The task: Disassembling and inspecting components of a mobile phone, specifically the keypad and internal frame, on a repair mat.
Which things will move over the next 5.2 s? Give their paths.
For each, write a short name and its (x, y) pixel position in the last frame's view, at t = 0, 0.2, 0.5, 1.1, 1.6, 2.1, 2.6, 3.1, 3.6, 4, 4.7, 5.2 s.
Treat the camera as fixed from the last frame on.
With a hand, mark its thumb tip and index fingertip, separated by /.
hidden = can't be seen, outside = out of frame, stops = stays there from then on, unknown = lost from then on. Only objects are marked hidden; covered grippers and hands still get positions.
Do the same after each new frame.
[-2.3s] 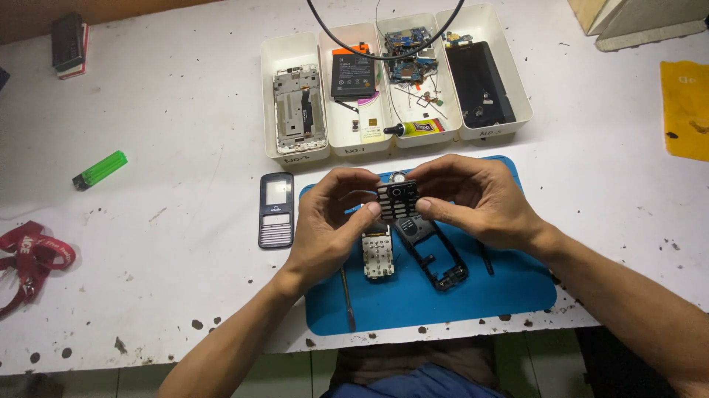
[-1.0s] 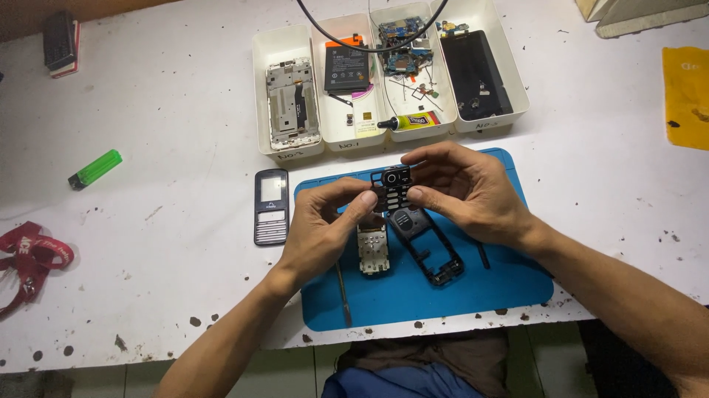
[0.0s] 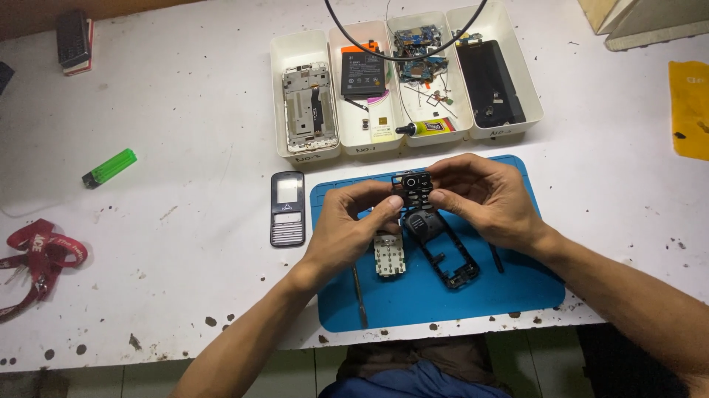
black phone keypad with white rubber backing: (412, 191) (413, 190) (409, 192) (408, 194) (409, 203) (426, 246) (429, 246) (428, 233) (427, 230) (423, 229) (423, 220) (428, 216)
left hand: (403, 200)/(412, 190) (402, 199)/(410, 188) (402, 198)/(407, 184) (399, 200)/(408, 194) (400, 204)/(408, 198) (407, 235)/(417, 232) (408, 244)/(420, 232) (421, 254)/(418, 209) (420, 256)/(416, 211) (422, 258)/(413, 213) (424, 252)/(408, 209) (424, 244)/(418, 225)
right hand: (433, 195)/(429, 168) (433, 194)/(429, 167) (428, 198)/(424, 175) (431, 196)/(425, 177) (424, 214)/(417, 195) (438, 249)/(419, 229) (445, 236)/(427, 230) (435, 239)/(417, 227) (440, 244)/(437, 241) (441, 249)/(430, 239) (429, 240)/(430, 229) (429, 234)/(434, 192)

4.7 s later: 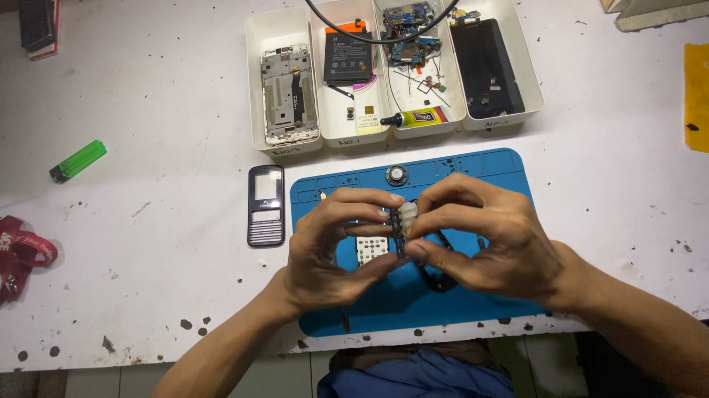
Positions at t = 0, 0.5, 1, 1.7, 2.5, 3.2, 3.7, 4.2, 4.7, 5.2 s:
black phone keypad with white rubber backing: (402, 227) (409, 222) (411, 218) (403, 224) (409, 225) (408, 216) (405, 217) (405, 213) (405, 212) (401, 207)
left hand: (403, 263)/(383, 216) (404, 253)/(395, 234) (407, 253)/(396, 236) (396, 231)/(394, 209) (398, 233)/(404, 214) (410, 241)/(405, 221) (402, 244)/(400, 224) (404, 239)/(402, 223) (406, 238)/(402, 222) (387, 226)/(389, 221)
right hand: (409, 248)/(411, 236) (411, 240)/(416, 195) (410, 235)/(413, 192) (412, 238)/(400, 187) (416, 242)/(415, 196) (407, 235)/(420, 193) (414, 227)/(416, 197) (410, 229)/(415, 173) (406, 223)/(415, 182) (411, 222)/(414, 177)

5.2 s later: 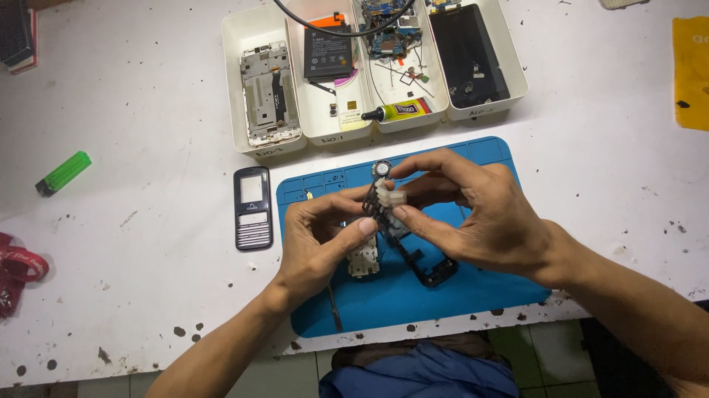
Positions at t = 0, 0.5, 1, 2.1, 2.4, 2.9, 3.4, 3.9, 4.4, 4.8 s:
black phone keypad with white rubber backing: (383, 203) (379, 207) (375, 212) (371, 211) (371, 212) (375, 210) (377, 213) (378, 211) (367, 199) (375, 197)
left hand: (371, 223)/(373, 218) (365, 222)/(372, 216) (354, 224)/(362, 221) (349, 221)/(361, 213) (349, 219)/(363, 191) (363, 208)/(375, 182) (371, 211)/(377, 190) (375, 211)/(379, 190) (375, 215)/(357, 173) (378, 221)/(363, 176)
right hand: (394, 218)/(393, 173) (400, 227)/(391, 176) (398, 216)/(395, 163) (388, 233)/(378, 177) (389, 232)/(380, 184) (395, 234)/(380, 193) (390, 236)/(381, 199) (389, 226)/(382, 199) (391, 212)/(386, 176) (398, 203)/(388, 173)

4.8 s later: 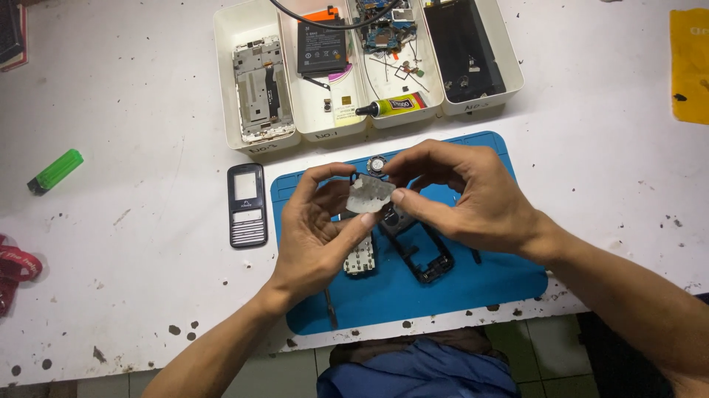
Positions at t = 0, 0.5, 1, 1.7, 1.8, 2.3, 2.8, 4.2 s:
black phone keypad with white rubber backing: (369, 193) (389, 203) (386, 211) (376, 208) (375, 208) (389, 213) (379, 207) (390, 223)
left hand: (373, 218)/(357, 173) (383, 231)/(375, 213) (370, 222)/(371, 215) (372, 223)/(380, 181) (375, 225)/(381, 187) (385, 236)/(381, 213) (376, 231)/(375, 205) (386, 240)/(386, 215)
right hand: (392, 200)/(382, 169) (395, 181)/(392, 172) (386, 202)/(385, 183) (380, 205)/(383, 191) (377, 207)/(385, 193) (393, 206)/(394, 200) (388, 202)/(386, 189) (393, 205)/(396, 203)

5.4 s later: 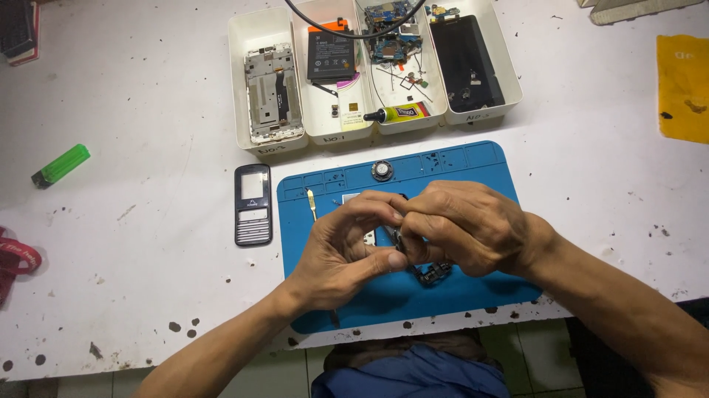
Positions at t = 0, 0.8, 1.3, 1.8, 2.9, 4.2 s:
black phone keypad with white rubber backing: (398, 233) (396, 219) (396, 220) (400, 222) (400, 249) (402, 227)
left hand: (400, 255)/(400, 218) (394, 248)/(391, 209) (394, 247)/(393, 211) (400, 251)/(402, 212) (392, 243)/(406, 228) (398, 252)/(401, 226)
right hand: (402, 234)/(400, 226) (409, 225)/(396, 213) (407, 227)/(395, 213) (403, 232)/(400, 209) (405, 229)/(403, 234) (405, 236)/(397, 236)

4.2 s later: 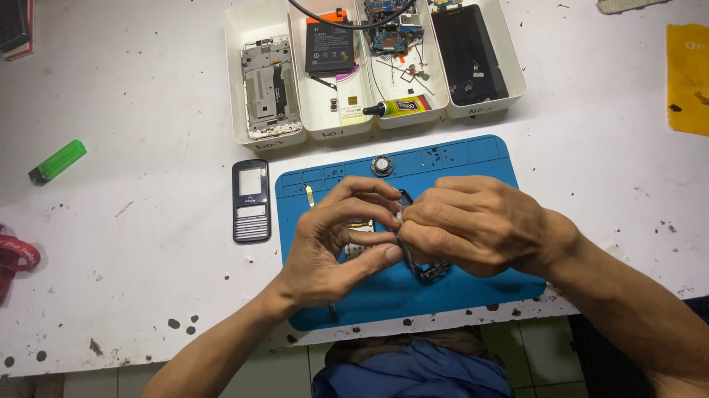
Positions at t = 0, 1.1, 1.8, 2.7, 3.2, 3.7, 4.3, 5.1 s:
black phone keypad with white rubber backing: (401, 224) (398, 241) (398, 229) (393, 219) (392, 215) (389, 204) (386, 194) (379, 189)
left hand: (398, 250)/(400, 224) (402, 266)/(401, 226) (407, 257)/(397, 223) (395, 232)/(400, 217) (388, 222)/(404, 221) (377, 211)/(378, 169) (389, 224)/(383, 193) (378, 211)/(373, 191)
right hand: (405, 234)/(396, 233) (400, 234)/(390, 229) (400, 225)/(381, 229) (401, 229)/(393, 231) (399, 222)/(400, 230) (402, 213)/(404, 222) (392, 214)/(395, 225) (391, 210)/(393, 218)

